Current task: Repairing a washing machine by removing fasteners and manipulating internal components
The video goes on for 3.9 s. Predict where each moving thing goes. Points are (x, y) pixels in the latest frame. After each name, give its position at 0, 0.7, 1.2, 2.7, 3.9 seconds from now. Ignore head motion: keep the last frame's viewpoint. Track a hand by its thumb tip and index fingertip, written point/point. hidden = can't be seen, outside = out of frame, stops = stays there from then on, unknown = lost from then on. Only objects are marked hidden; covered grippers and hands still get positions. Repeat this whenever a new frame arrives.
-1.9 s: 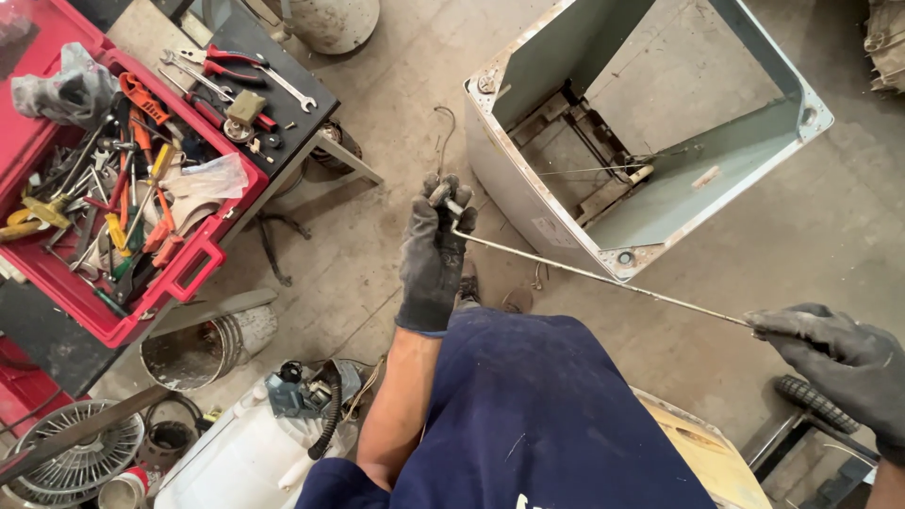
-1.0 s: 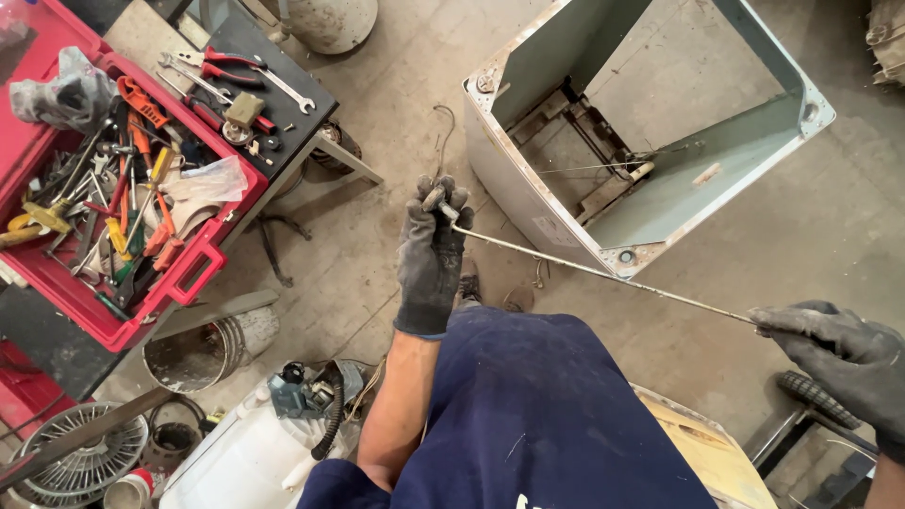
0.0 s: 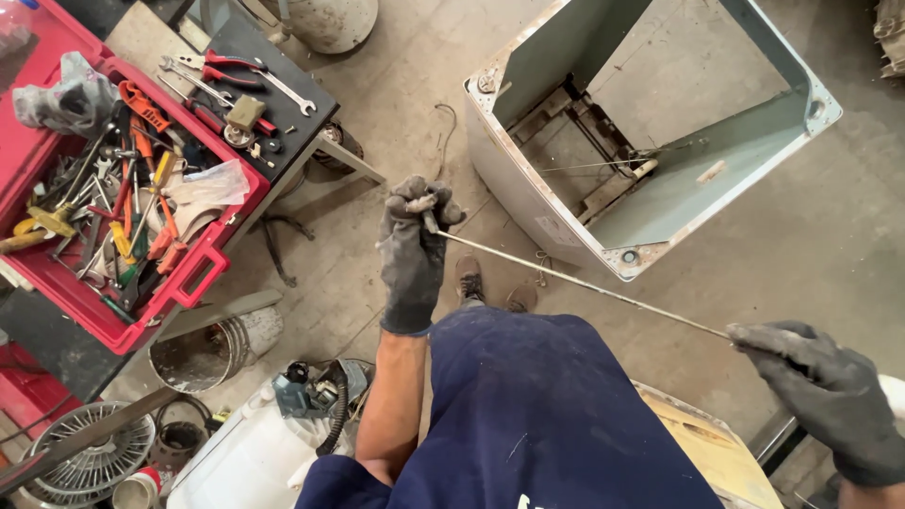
metal suspension rod with white damper: (622, 298) (570, 283) (554, 281) (773, 184) (595, 299)
small round rod-end bushing: (424, 209) (384, 198) (396, 183) (305, 232) (405, 240)
left hand: (426, 201)/(420, 203) (357, 204)/(370, 173) (386, 199)/(378, 173) (299, 249)/(280, 211) (379, 244)/(407, 205)
right hand: (748, 356)/(739, 334) (682, 337)/(663, 321) (656, 343)/(636, 332) (756, 321)/(739, 312) (724, 340)/(708, 325)

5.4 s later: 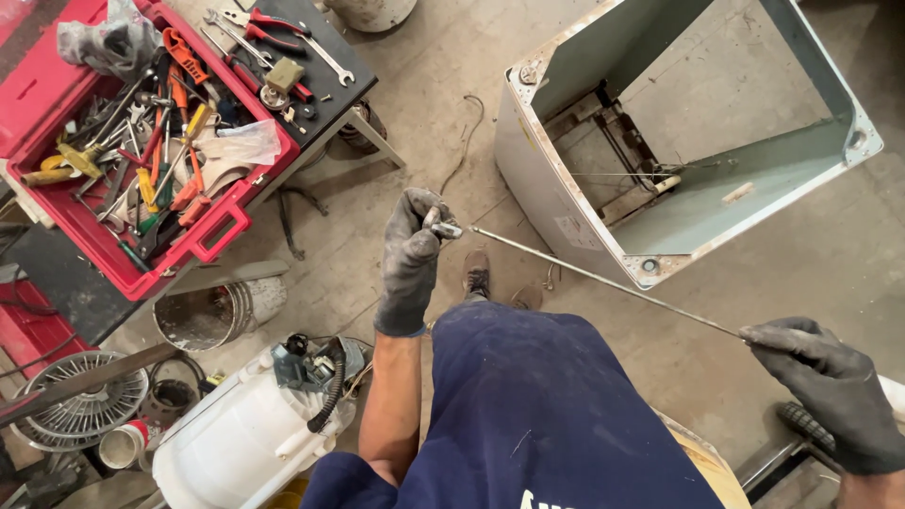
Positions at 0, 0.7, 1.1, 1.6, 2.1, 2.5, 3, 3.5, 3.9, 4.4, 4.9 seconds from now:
metal suspension rod with white damper: (643, 296) (644, 295) (650, 296) (650, 301) (641, 301) (638, 301) (634, 298) (627, 308) stops
small round rod-end bushing: (440, 225) (450, 222) (457, 232) (453, 238) (457, 230) (457, 220) (462, 219) (452, 228) (456, 224) (449, 224) (447, 213)
left hand: (439, 228)/(437, 210) (461, 238)/(440, 207) (493, 250)/(445, 216) (486, 266)/(445, 223) (464, 239)/(454, 220) (465, 233)/(459, 201) (458, 229)/(460, 202) (443, 229)/(444, 206) (448, 228)/(447, 200) (440, 220)/(437, 200) (420, 231)/(437, 194)
right hand: (755, 355)/(748, 337) (758, 354)/(752, 338) (765, 354)/(761, 336) (769, 356)/(765, 340) (751, 358)/(744, 340) (748, 363)/(740, 343) (743, 359)/(737, 341) (735, 373)/(726, 353) (724, 366)/(715, 348) (724, 367)/(716, 353) (754, 384)/(740, 363)

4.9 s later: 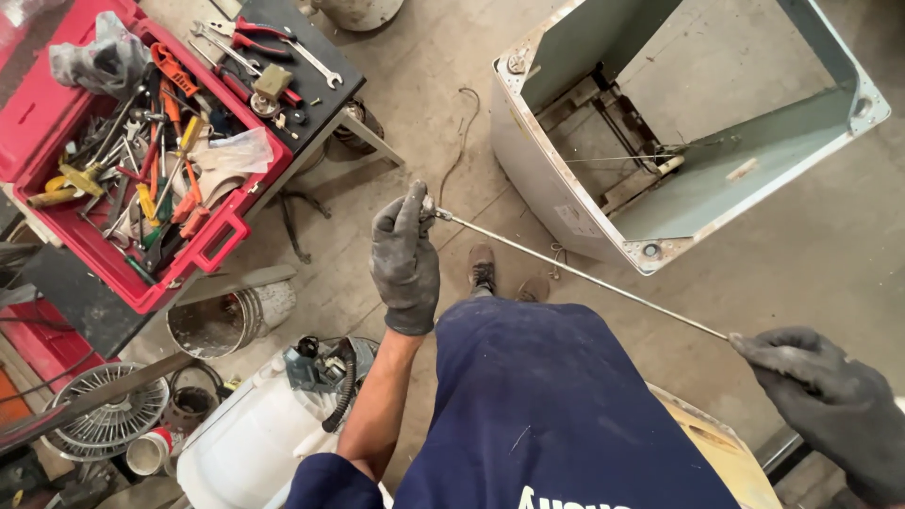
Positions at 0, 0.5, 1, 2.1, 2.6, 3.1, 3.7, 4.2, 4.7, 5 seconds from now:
metal suspension rod with white damper: (622, 291) (628, 291) (622, 285) (613, 289) (610, 282) (619, 279) (616, 283) (645, 236) (529, 248) (508, 242)
small round rod-end bushing: (433, 209) (439, 205) (439, 203) (440, 183) (449, 193) (467, 196) (465, 200) (531, 95) (378, 124) (356, 116)
left hand: (408, 229)/(420, 191) (428, 212)/(429, 186) (427, 207)/(432, 184) (432, 193)/(445, 186) (439, 203)/(462, 193) (464, 208)/(462, 174) (456, 213)/(460, 173) (396, 251)/(406, 176) (364, 134)/(375, 91) (345, 115)/(368, 87)
right hand: (756, 366)/(740, 345) (763, 357)/(745, 337) (749, 355)/(738, 338) (735, 352)/(720, 331) (733, 345)/(714, 327) (731, 339)/(710, 322) (716, 338)/(698, 324) (707, 318)/(694, 309) (623, 322)/(605, 318) (605, 318)/(587, 317)

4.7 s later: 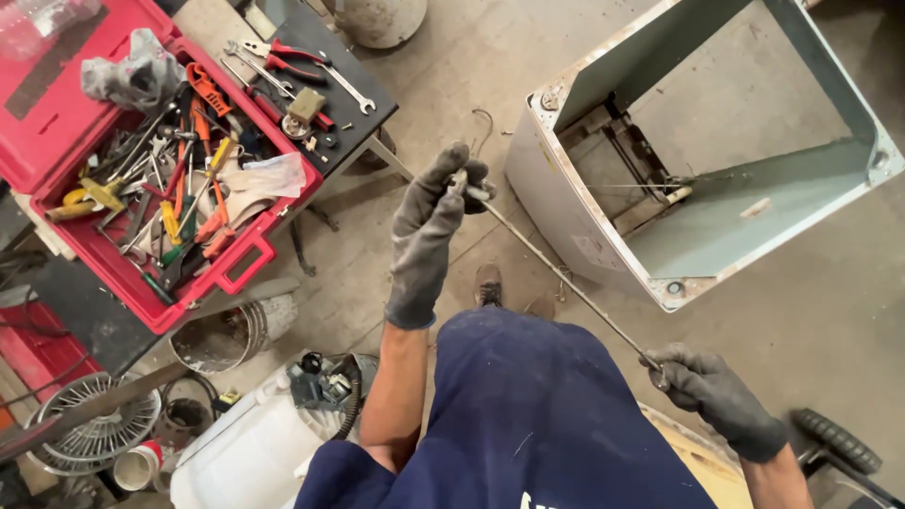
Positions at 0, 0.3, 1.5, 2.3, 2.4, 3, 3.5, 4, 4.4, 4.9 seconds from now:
metal suspension rod with white damper: (587, 300) (568, 294) (638, 371) (786, 177) (801, 171) (773, 250) (718, 258) (689, 209) (672, 205) (674, 225)
small round rod-end bushing: (465, 185) (445, 177) (589, 326) (692, 161) (718, 187) (729, 375) (640, 381) (717, 264) (704, 295) (687, 304)
left hand: (456, 197)/(460, 151) (438, 178)/(455, 147) (587, 381)/(617, 281) (687, 177)/(662, 146) (721, 192)/(692, 171) (729, 376)/(730, 399) (654, 367)/(633, 396) (722, 258)/(703, 277) (713, 285)/(687, 289) (693, 288)/(672, 294)
right hand: (664, 369)/(644, 362) (648, 364)/(626, 361) (651, 350)/(645, 351) (831, 201)/(815, 183) (845, 181)/(824, 166) (793, 202)/(772, 206) (763, 212)/(740, 214) (733, 181)/(707, 178) (706, 175)/(700, 177) (691, 188)/(685, 193)

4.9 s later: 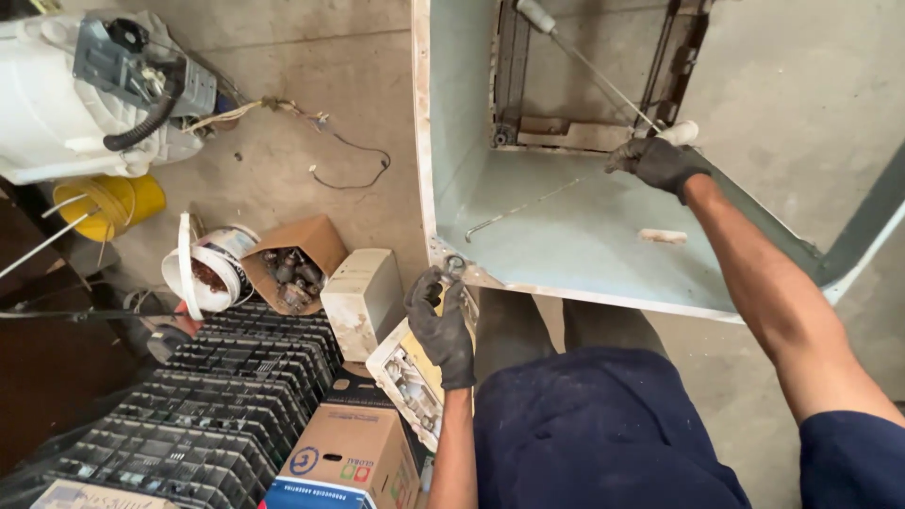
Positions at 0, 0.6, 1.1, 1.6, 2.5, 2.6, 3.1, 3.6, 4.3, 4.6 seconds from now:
metal suspension rod with white damper: (559, 191) (549, 198) (543, 208) (540, 208) (532, 219) (535, 215) (542, 223) (543, 208) (538, 219) (511, 229)
small round rod-end bushing: (436, 294) (452, 271) (454, 267) (424, 301) (412, 314) (414, 313) (415, 313) (419, 314) stops
left hand: (460, 282)/(434, 273) (470, 272)/(449, 256) (467, 267)/(452, 260) (428, 314)/(412, 296) (422, 323)/(395, 312) (424, 320)/(399, 309) (424, 323)/(397, 312) (428, 323)/(402, 311) (432, 322)/(407, 311) (443, 315)/(427, 319)
right hand: (614, 165)/(605, 164) (595, 172)/(591, 172) (586, 183)/(577, 183) (582, 180)/(572, 186) (573, 192)/(568, 191) (577, 186)/(573, 186) (583, 191)/(582, 192) (583, 189)/(581, 190) (567, 195)/(565, 198) (538, 203)/(533, 202)

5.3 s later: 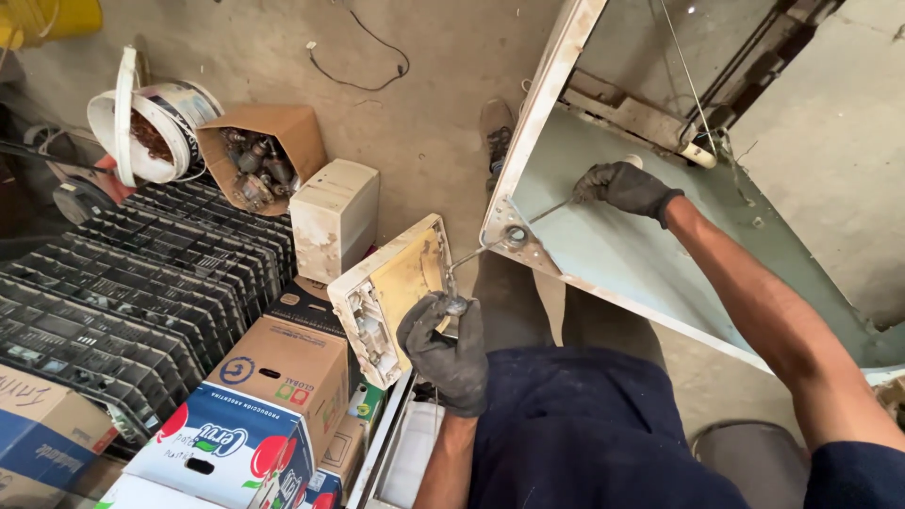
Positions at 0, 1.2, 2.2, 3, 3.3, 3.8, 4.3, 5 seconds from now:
metal suspension rod with white damper: (544, 215) (544, 215) (547, 218) (550, 213) (545, 212) (544, 213) (538, 204) (562, 138)
small round rod-end bushing: (455, 303) (442, 283) (451, 265) (460, 271) (458, 270) (476, 271) (484, 282) (507, 239)
left hand: (475, 300)/(445, 307) (455, 284)/(432, 283) (459, 275)/(444, 257) (467, 284)/(464, 252) (468, 286)/(460, 253) (480, 285)/(481, 252) (493, 297)/(496, 260) (504, 257)/(513, 226)
right hand: (582, 194)/(575, 197) (585, 198)/(577, 198) (581, 205)/(575, 204) (588, 190)/(579, 192) (579, 194)/(571, 194) (574, 193)/(565, 195) (561, 178)/(548, 181) (589, 156)/(569, 135)

